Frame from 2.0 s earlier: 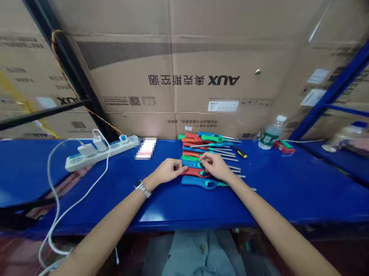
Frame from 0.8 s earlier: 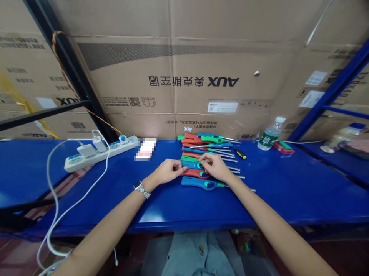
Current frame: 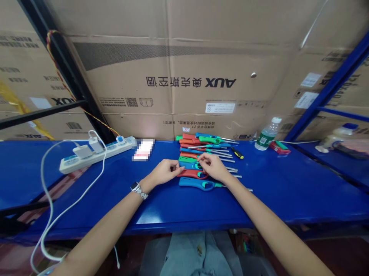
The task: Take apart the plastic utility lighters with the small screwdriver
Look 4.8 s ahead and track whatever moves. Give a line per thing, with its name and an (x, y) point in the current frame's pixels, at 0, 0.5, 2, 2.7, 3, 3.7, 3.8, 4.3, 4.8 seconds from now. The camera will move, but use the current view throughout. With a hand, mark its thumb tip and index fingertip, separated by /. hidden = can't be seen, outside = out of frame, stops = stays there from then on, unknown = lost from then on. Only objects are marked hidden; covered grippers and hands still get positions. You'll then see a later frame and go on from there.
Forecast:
bunch of blue and red utility lighters: (195, 179) (195, 178) (197, 137) stops
blue utility lighter: (191, 166) (191, 166) (191, 166) (191, 166) (191, 166) (196, 170) (199, 169) (202, 171) (198, 172)
left hand: (185, 167)/(174, 174) (198, 191)/(198, 171) (193, 142)/(192, 135) (190, 137)/(193, 126) (194, 138)/(195, 128) (198, 168)/(198, 164) (200, 169)/(200, 165) (213, 161)/(210, 161) (227, 161)/(224, 161)
right hand: (199, 162)/(198, 163) (194, 187)/(194, 165) (203, 143)/(197, 134) (210, 138)/(204, 130) (201, 155)/(196, 147) (196, 167)/(196, 158) (200, 165)/(199, 158) (237, 152)/(236, 148) (242, 155)/(242, 150)

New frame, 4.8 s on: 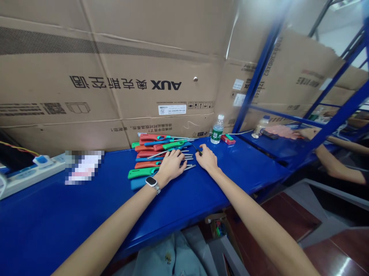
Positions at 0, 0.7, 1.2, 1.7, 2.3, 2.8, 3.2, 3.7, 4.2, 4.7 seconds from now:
small black and yellow screwdriver: (199, 153) (156, 160) (160, 150) (166, 153) (163, 151) (133, 157) (133, 156) (135, 156) (132, 158) (129, 158)
blue utility lighter: (144, 182) (144, 182) (151, 178) (158, 178) (152, 176) stops
left hand: (186, 161)/(184, 161) (150, 166)/(154, 162) (152, 177)/(146, 174) (146, 182)/(157, 177) (146, 181)/(145, 175) (149, 181)/(148, 174) stops
right hand: (199, 152)/(199, 147) (161, 155)/(157, 157) (155, 149)/(161, 155) (159, 152)/(165, 156) (159, 152)/(163, 153) (131, 160)/(139, 162) (131, 161)/(135, 158) (131, 161)/(136, 159) (130, 165)/(140, 162) (130, 168)/(138, 166)

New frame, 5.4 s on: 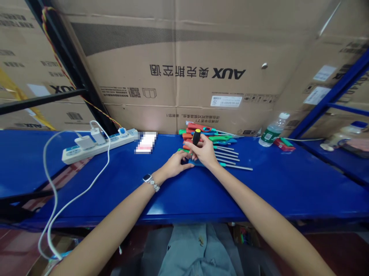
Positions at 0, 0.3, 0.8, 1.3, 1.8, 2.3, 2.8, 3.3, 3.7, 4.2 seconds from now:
left hand: (194, 166)/(193, 161) (194, 166)/(192, 161) (193, 163)/(192, 158) (201, 132)/(195, 131) (200, 128)/(199, 128) (201, 137)/(193, 136) (196, 137)/(197, 135) (193, 136)/(200, 136) (200, 138)/(190, 136) (199, 137)/(190, 137)
right hand: (184, 142)/(191, 143) (184, 147)/(187, 145) (187, 149)/(192, 142) (188, 148)/(191, 147) (184, 147)/(193, 150) (186, 149)/(191, 148) (188, 152)/(188, 148) (184, 151)/(188, 152) (184, 148)/(192, 149) (183, 149)/(190, 146)

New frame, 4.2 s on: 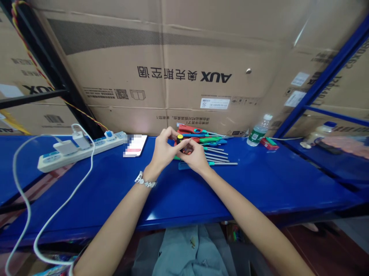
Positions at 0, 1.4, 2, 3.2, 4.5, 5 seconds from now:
left hand: (188, 139)/(179, 140) (184, 132)/(190, 136) (184, 135)/(184, 132) (181, 133)/(189, 137) (183, 135)/(180, 134) (177, 132)/(182, 132)
right hand: (173, 152)/(180, 148) (174, 151)/(181, 151) (172, 153)/(179, 154) (172, 155)/(173, 160) (170, 153)/(175, 152) (172, 151)/(172, 151)

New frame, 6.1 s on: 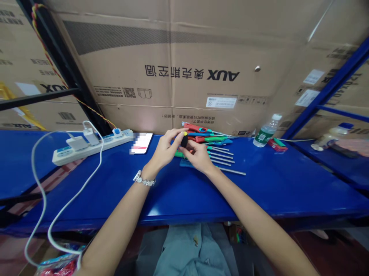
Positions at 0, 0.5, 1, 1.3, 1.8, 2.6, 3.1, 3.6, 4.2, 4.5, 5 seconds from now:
small black and yellow screwdriver: (184, 142) (183, 139) (200, 136) (200, 139) (203, 142) (206, 140) (194, 138) (197, 139) (194, 141) stops
left hand: (183, 133)/(188, 132) (177, 133)/(178, 137) (184, 159)/(182, 162) (184, 159)/(183, 162) (184, 160)/(183, 161) (185, 156)/(183, 160) (188, 166)/(188, 163) (190, 171)/(191, 164) stops
right hand: (179, 147)/(183, 151) (178, 149)/(181, 149) (193, 141)/(192, 142) (194, 142)/(195, 147) (194, 146)/(195, 147) (198, 143)/(199, 144) (188, 143)/(189, 146) (191, 143)/(191, 148) (187, 146)/(187, 148) stops

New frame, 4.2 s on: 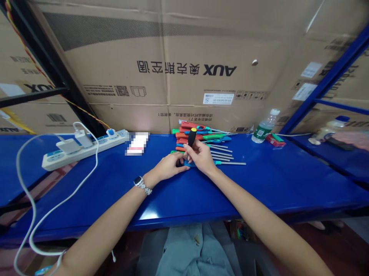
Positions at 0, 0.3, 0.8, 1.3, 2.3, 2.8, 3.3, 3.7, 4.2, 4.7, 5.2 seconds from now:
small black and yellow screwdriver: (191, 140) (192, 139) (192, 139) (187, 139) (186, 139) (189, 140) (184, 140) (186, 140) (185, 141) (191, 140) (203, 135)
left hand: (189, 167)/(186, 164) (189, 167)/(187, 163) (189, 168)/(187, 163) (189, 169)/(187, 163) (189, 157)/(185, 160) (188, 156)/(190, 157) (187, 154)/(181, 157) (187, 155)/(189, 157) (187, 155)/(180, 158) (187, 165)/(183, 163) (191, 164)/(187, 163)
right hand: (184, 145)/(185, 147) (185, 145)/(184, 147) (184, 145)/(184, 147) (182, 150)/(189, 147) (182, 148)/(184, 138) (183, 145)/(184, 140) (180, 150)/(187, 150) (184, 150)/(186, 152) (180, 151)/(187, 151) (185, 149)/(185, 148) (195, 139)/(197, 143)

